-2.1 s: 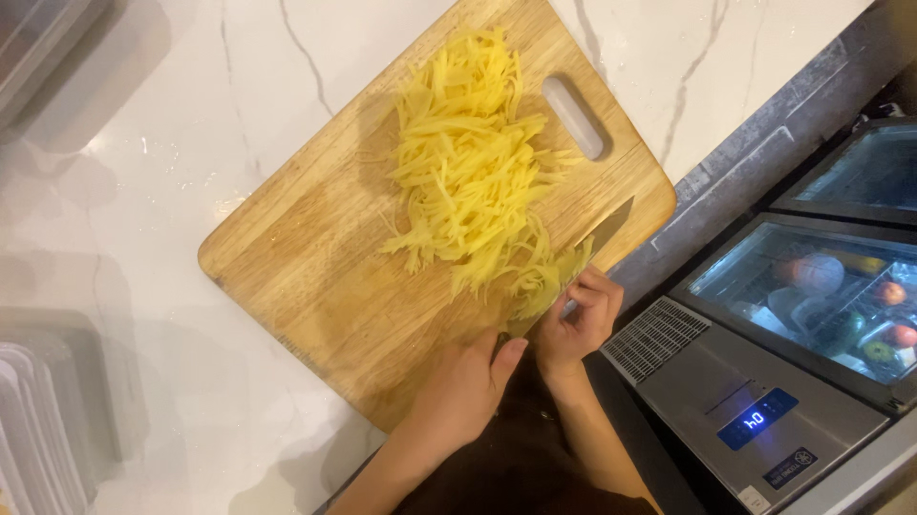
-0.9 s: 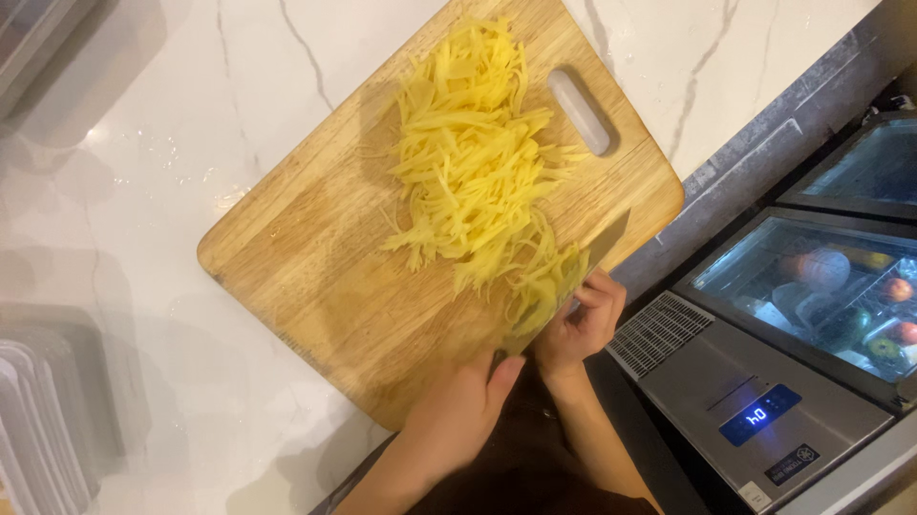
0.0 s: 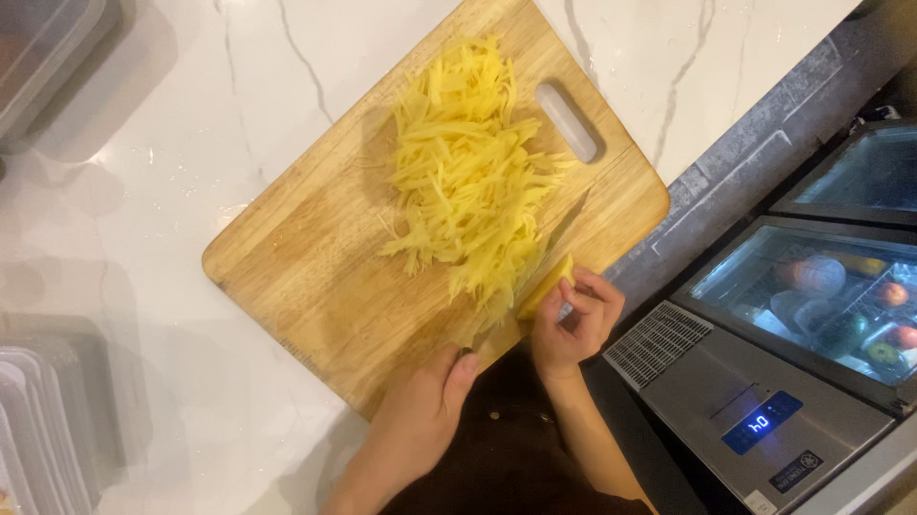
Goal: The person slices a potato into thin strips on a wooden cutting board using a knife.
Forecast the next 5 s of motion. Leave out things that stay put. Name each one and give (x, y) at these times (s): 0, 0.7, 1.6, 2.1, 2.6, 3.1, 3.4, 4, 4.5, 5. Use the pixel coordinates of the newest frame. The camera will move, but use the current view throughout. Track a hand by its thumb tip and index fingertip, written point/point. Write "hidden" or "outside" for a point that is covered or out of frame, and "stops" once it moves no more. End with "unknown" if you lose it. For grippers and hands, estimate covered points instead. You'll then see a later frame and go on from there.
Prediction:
kitchen knife with black handle: (516, 290) (473, 271) (422, 257) (369, 256) (533, 319) (530, 336) (547, 305) (541, 325) (559, 292) (550, 319)
left hand: (467, 359)/(459, 379) (437, 344)/(440, 358) (378, 349)/(399, 379) (340, 304)/(348, 390) (492, 388)/(474, 384) (500, 402)/(476, 414) (521, 366)/(497, 371) (506, 389)/(490, 403) (525, 348)/(506, 353) (509, 385)/(492, 406)
right hand: (557, 283)/(564, 287) (558, 285)/(563, 290) (554, 288)/(562, 290) (554, 290)/(561, 294) (545, 285)/(560, 297) (537, 286)/(560, 295) (556, 286)/(562, 299) (536, 287)/(562, 295) (562, 287)/(567, 297) (548, 284)/(565, 294)

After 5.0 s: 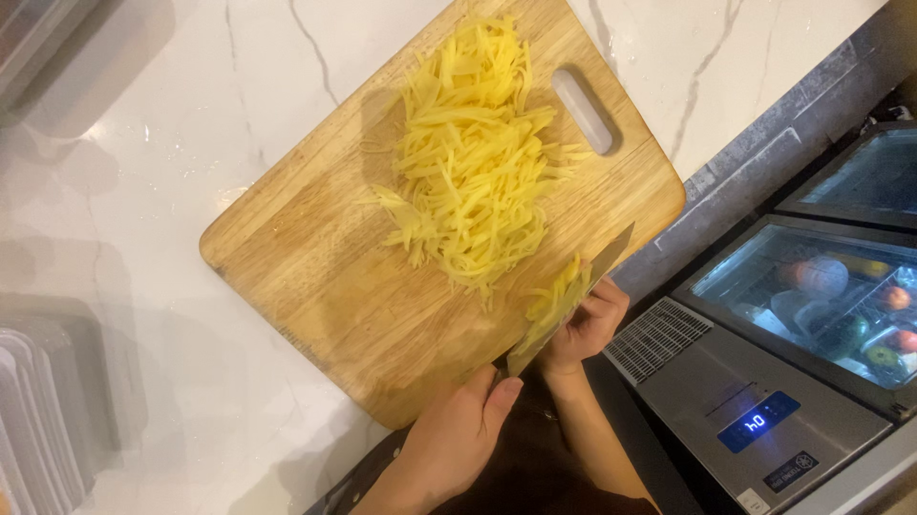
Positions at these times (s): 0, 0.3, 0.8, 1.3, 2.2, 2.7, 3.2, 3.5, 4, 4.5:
kitchen knife with black handle: (553, 316) (555, 309) (537, 300) (554, 316) (544, 297) (465, 270) (489, 293) (487, 289) (499, 294) (493, 299)
peeled yellow potato piece: hidden hidden (559, 292) hidden hidden (562, 318) (505, 396) stops
left hand: (510, 382)/(492, 403) (526, 365)/(503, 366) (496, 356)/(494, 365) (516, 382)/(495, 396) (500, 347)/(498, 365) (410, 356)/(416, 379) (468, 382)/(422, 353) (466, 374)/(427, 339) (483, 374)/(436, 341) (481, 372)/(436, 344)
right hand: (551, 280)/(569, 290) (559, 282)/(573, 293) (573, 291)/(574, 294) (553, 280)/(569, 288) (570, 290)/(570, 293) (571, 301)/(579, 295) (559, 339)/(555, 310) (527, 319)/(515, 283) (497, 329)/(487, 287) (503, 348)/(478, 320)

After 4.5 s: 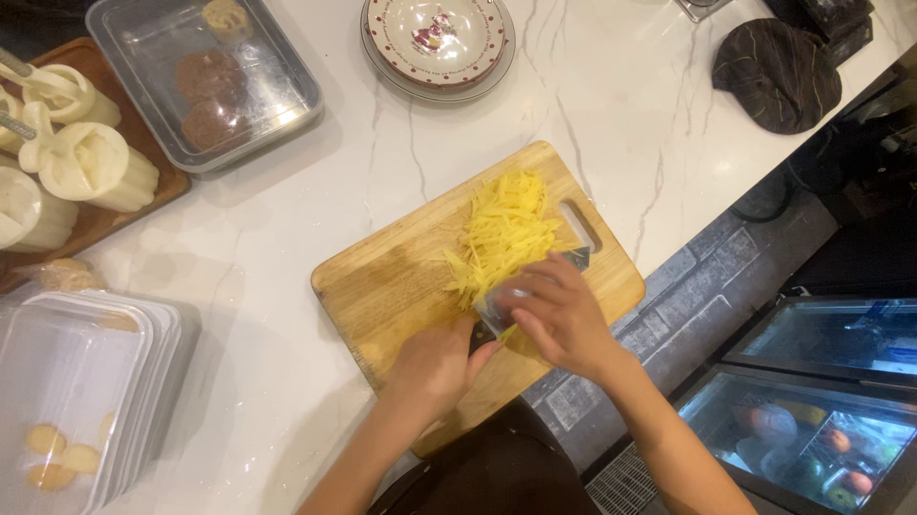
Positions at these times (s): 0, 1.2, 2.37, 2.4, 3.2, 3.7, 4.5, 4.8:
kitchen knife with black handle: (507, 298) (475, 327) (540, 332) (540, 332) (545, 333) (550, 336) (551, 312) (548, 318)
peeled yellow potato piece: (512, 333) (512, 333) hidden hidden hidden hidden (562, 312) hidden
left hand: (498, 347)/(464, 336) (438, 381)/(426, 385) (515, 367)/(505, 383) (516, 367)/(505, 384) (515, 374)/(503, 398) (524, 381)/(506, 392) (527, 341)/(521, 361) (519, 353)/(514, 374)
right hand: (516, 311)/(500, 295) (533, 275)/(523, 248) (563, 321)/(566, 315) stops

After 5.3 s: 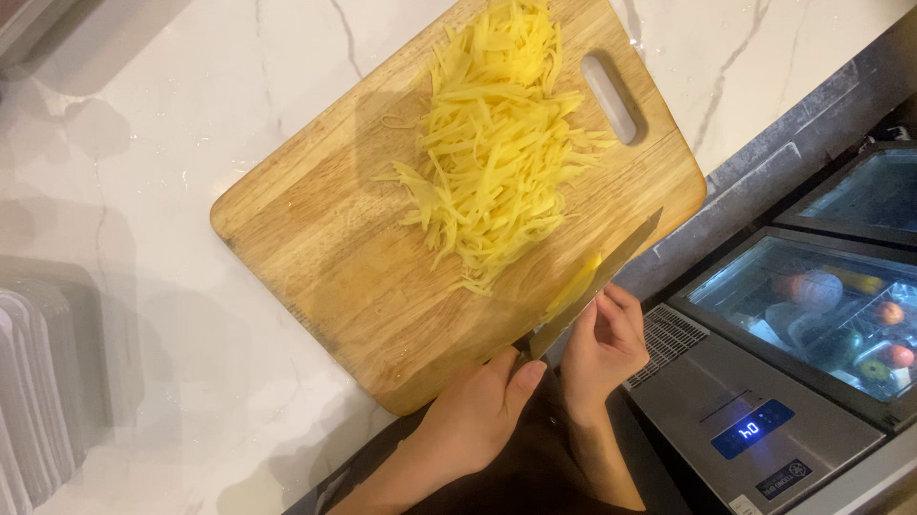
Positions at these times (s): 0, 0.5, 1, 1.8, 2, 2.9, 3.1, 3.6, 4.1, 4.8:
kitchen knife with black handle: (576, 303) (590, 274) (537, 287) (559, 300) (539, 288) (532, 270) (537, 287) (533, 304) (503, 296) (497, 306)
peeled yellow potato piece: hidden hidden (578, 285) (571, 293) (576, 285) (565, 293) (559, 296) (556, 343) hidden hidden
left hand: (536, 366)/(516, 380) (549, 331)/(531, 336) (494, 343)/(487, 367) (515, 364)/(503, 381) (498, 345)/(486, 349) (488, 367)/(447, 339) (490, 377)/(461, 337) (494, 388)/(457, 357) (480, 372)/(438, 334) (467, 384)/(423, 345)
right hand: (586, 295)/(588, 283) (588, 290)/(589, 278) (587, 292)/(592, 278) (587, 293)/(598, 274) (580, 296)/(597, 270) (570, 312)/(592, 283) (559, 310)/(582, 282) (567, 370)/(568, 368) (514, 324)/(496, 290) (538, 304)/(524, 272)

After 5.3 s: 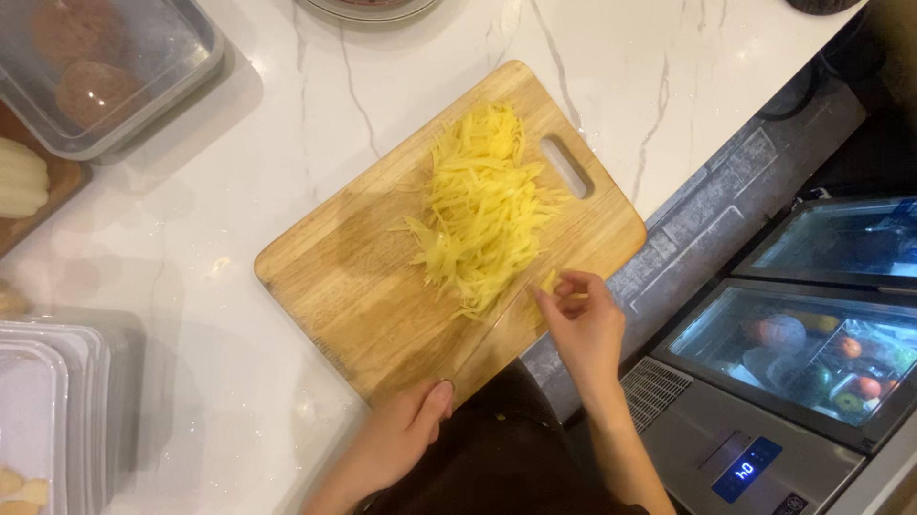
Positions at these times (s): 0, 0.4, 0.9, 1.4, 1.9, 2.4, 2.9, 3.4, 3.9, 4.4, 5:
kitchen knife with black handle: (483, 336) (491, 323) (522, 313) (527, 290) (530, 278) (518, 294) (521, 291) (519, 295) (517, 298) (530, 296) (528, 286)
peeled yellow potato piece: (545, 290) (538, 286) (547, 302) (545, 301) (545, 301) (545, 301) (539, 306) (539, 307) (543, 301) (547, 264) (549, 258)
left hand: (443, 385)/(442, 418) (459, 369)/(457, 403) (496, 352)/(492, 376) (499, 332)/(496, 350) (502, 320)/(494, 335) (487, 336)/(481, 347) (493, 334)/(478, 349) (490, 339)/(476, 353) (487, 338)/(481, 350) (502, 347)/(490, 368) (508, 332)/(490, 349)
right hand: (539, 291)/(561, 276) (540, 283)/(552, 270) (559, 291)/(570, 265) (566, 272)/(574, 254) (560, 267)/(568, 247) (554, 277)/(565, 253) (544, 285)/(570, 245) (543, 289)/(547, 279) (554, 273)/(552, 268) stops

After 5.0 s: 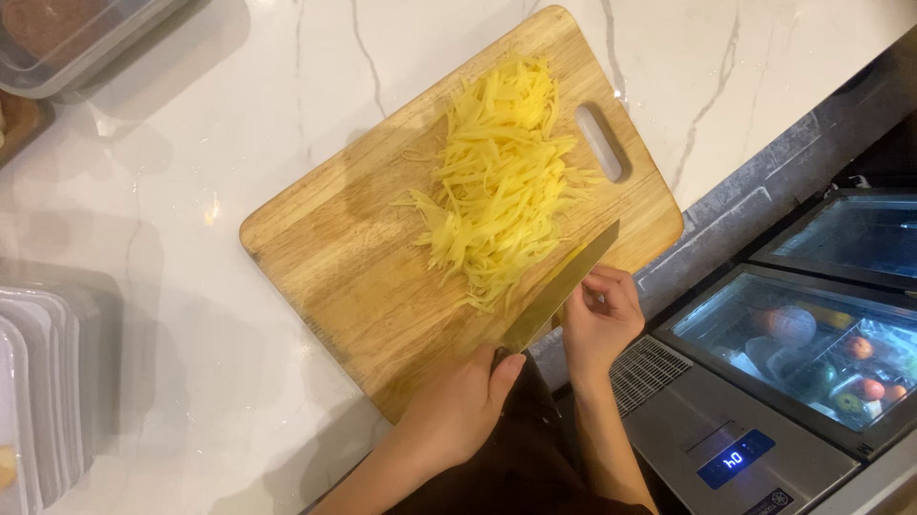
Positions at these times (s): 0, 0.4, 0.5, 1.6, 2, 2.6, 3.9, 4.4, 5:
kitchen knife with black handle: (546, 302) (548, 291) (548, 297) (557, 288) (556, 288) (561, 282) (563, 285) (534, 273) (525, 291)
left hand: (519, 357)/(495, 364) (512, 343)/(500, 346) (512, 352)/(496, 360) (522, 338)/(510, 354) (520, 340)/(506, 363) (522, 327)/(520, 337) (522, 334)/(517, 360) (510, 314)/(501, 343) (504, 365)/(451, 341)
right hand: (573, 273)/(575, 275) (574, 274)/(576, 274) (574, 274)/(575, 276) (576, 274)/(577, 276) (573, 275)/(574, 277) (572, 279)/(574, 278) (578, 278)/(578, 277) (571, 272)/(575, 274) (533, 310)/(531, 285)

